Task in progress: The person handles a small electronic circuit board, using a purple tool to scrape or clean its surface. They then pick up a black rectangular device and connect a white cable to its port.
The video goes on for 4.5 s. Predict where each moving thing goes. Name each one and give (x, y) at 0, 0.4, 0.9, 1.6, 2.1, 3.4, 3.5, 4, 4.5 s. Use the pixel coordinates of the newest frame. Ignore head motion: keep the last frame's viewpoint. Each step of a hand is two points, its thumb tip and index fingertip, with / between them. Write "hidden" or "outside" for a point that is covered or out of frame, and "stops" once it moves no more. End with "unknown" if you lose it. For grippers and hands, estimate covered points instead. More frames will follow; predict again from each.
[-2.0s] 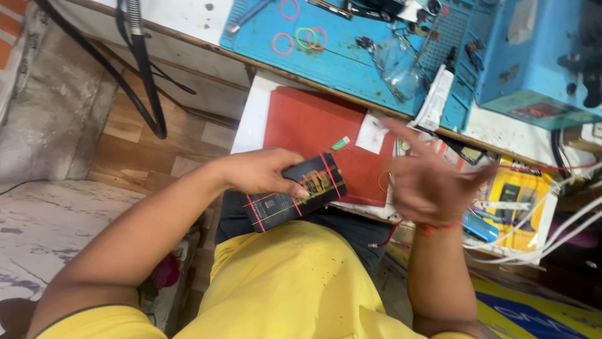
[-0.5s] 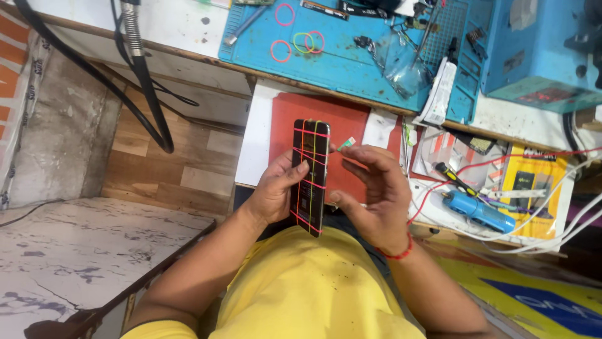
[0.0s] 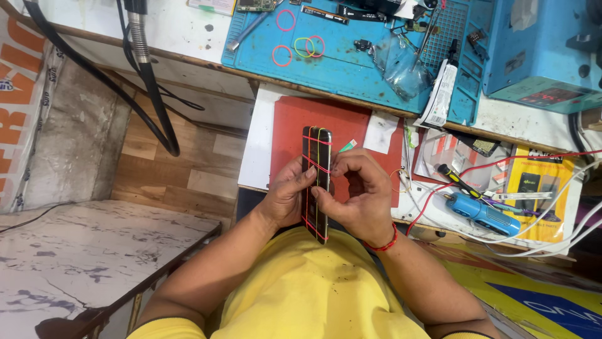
black phone wrapped in rubber bands: (316, 183) (338, 176) (339, 181) (348, 176) outside hidden hidden hidden hidden
left hand: (311, 167)/(324, 160) (329, 168)/(336, 152) (332, 172)/(316, 143) (336, 172)/(331, 152) outside outside outside (251, 140)/(248, 146) (190, 213)/(184, 205)
right hand: (318, 192)/(335, 171) (381, 152)/(376, 124) (367, 146)/(359, 124) (382, 140)/(374, 121) (393, 165)/(400, 146) (368, 203)/(381, 192) (368, 201)/(382, 192) (361, 197)/(373, 190) (364, 194)/(374, 190)

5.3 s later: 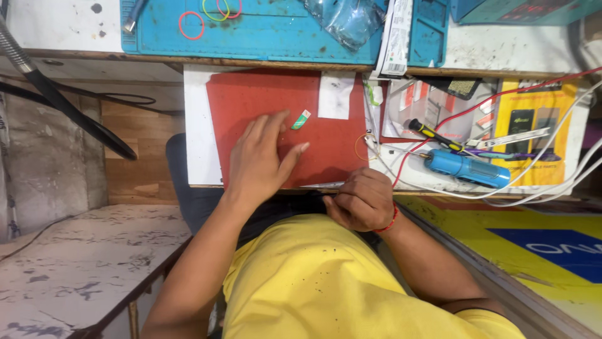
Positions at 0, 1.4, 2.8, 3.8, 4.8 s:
small green circuit board: outside outside outside hidden (281, 122)
black and yellow screwdriver: (435, 137) hidden (435, 118) (420, 140) (420, 134)
left hand: (303, 141)/(289, 115) (223, 27)/outside (384, 30)/(379, 9) unknown
right hand: (324, 193)/(339, 200) (359, 126)/(367, 118) (434, 127)/(442, 122) (436, 135)/(442, 137) (438, 124)/(449, 122)

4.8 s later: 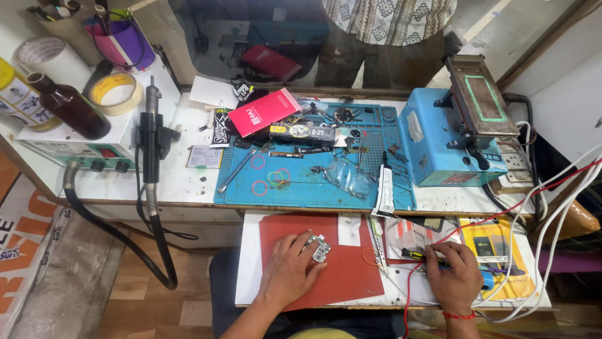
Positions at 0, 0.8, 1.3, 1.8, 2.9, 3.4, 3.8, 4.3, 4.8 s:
small green circuit board: (318, 249) (316, 256) (311, 254) (312, 261) (307, 262) (301, 263) (301, 263) (302, 260) (304, 264)
purple and teal toothbrush: (501, 271) hidden hidden (459, 274) (374, 255) (353, 280) (345, 265) (355, 268) (340, 242)
black and yellow screwdriver: (419, 255) (427, 263) (412, 266) stops
left hand: (322, 266)/(316, 242) (327, 268)/(309, 242) (322, 262)/(311, 247) (323, 268)/(316, 247) (323, 279)/(316, 255) (323, 286)/(322, 278) (324, 288)/(330, 282) (303, 277)/(295, 253) (300, 276)/(297, 265)
right hand: (429, 247)/(436, 245) (433, 256)/(441, 257) (452, 254)/(459, 260) (476, 274)/(479, 268) (393, 269)/(388, 261) (397, 304)/(403, 278) (340, 303)/(338, 276) (348, 281)/(340, 263) (326, 256)/(324, 245)

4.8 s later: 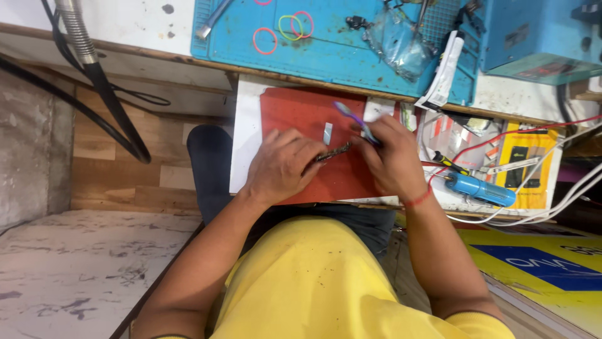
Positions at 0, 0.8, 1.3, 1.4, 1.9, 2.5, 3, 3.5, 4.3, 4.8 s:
small green circuit board: (333, 153) (328, 135) (330, 126) (330, 136) (330, 135) (331, 142) (335, 145) (333, 142) (339, 150) (337, 151)
purple and teal toothbrush: (358, 123) (376, 148) (337, 143) (344, 132) (343, 126) (333, 153) (340, 152) (344, 147) (352, 139) (341, 159)
left hand: (322, 164)/(321, 151) (322, 154)/(315, 126) (319, 147)/(315, 116) (319, 149)/(314, 120) (319, 151)/(310, 130) (318, 155)/(313, 132) (322, 161)/(316, 137) (323, 157)/(314, 137) (326, 164)/(316, 144) (322, 166)/(315, 144)
right hand: (357, 143)/(358, 130) (382, 168)/(385, 139) (356, 172)/(340, 136) (362, 166)/(346, 131) (359, 162)/(341, 130) (360, 179)/(341, 141) (360, 180)/(342, 145) (362, 177)/(345, 139) (365, 177)/(350, 143) (363, 190)/(351, 154)

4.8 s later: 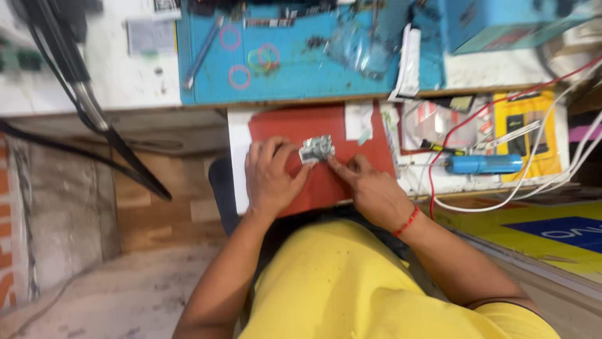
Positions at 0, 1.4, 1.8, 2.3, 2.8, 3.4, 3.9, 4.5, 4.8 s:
small green circuit board: (316, 150) (323, 143) (315, 146) (314, 148) (313, 145) (300, 154) (304, 149) (311, 148) (310, 145)
purple and teal toothbrush: (327, 157) hidden (328, 138) (339, 150) (321, 152) (318, 147) (321, 145) (307, 161) (313, 155)
right hand: (354, 181)/(334, 151) (353, 170)/(326, 145) (355, 162)/(332, 135) (363, 178)/(342, 143) (346, 170)/(324, 146) (353, 166)/(330, 140) (349, 171)/(327, 144) (341, 179)/(314, 155) (341, 177)/(316, 153)

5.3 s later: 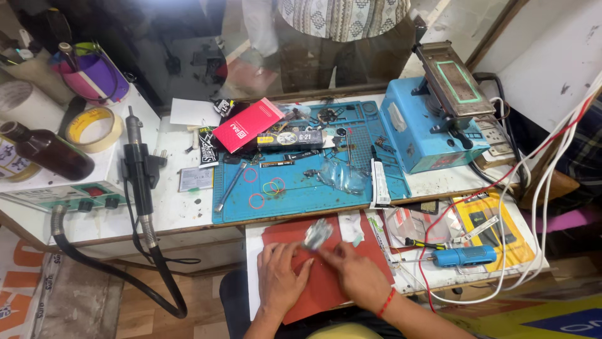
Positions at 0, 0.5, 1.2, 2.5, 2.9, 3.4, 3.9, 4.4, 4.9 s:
small green circuit board: (318, 234) (325, 228) (325, 228) (295, 248) (297, 247) (296, 250) (300, 252) (316, 244) (311, 245)
purple and teal toothbrush: (314, 249) (315, 266) (343, 233) (310, 242) (314, 245) (309, 243) (311, 248) (330, 245) (322, 246)
left hand: (311, 262)/(299, 242) (309, 269)/(299, 251) (326, 249)/(311, 222) (303, 265)/(286, 245) (301, 263)/(287, 248) (300, 266)/(286, 249) (299, 269)/(289, 255) (300, 268)/(289, 254) (310, 259)/(299, 236)
right hand: (343, 272)/(320, 249) (344, 283)/(321, 260) (360, 257)/(347, 238) (335, 264)/(313, 246) (342, 266)/(317, 243) (335, 265)/(312, 247) (337, 268)/(313, 251) (345, 261)/(329, 245) (338, 263)/(325, 249)

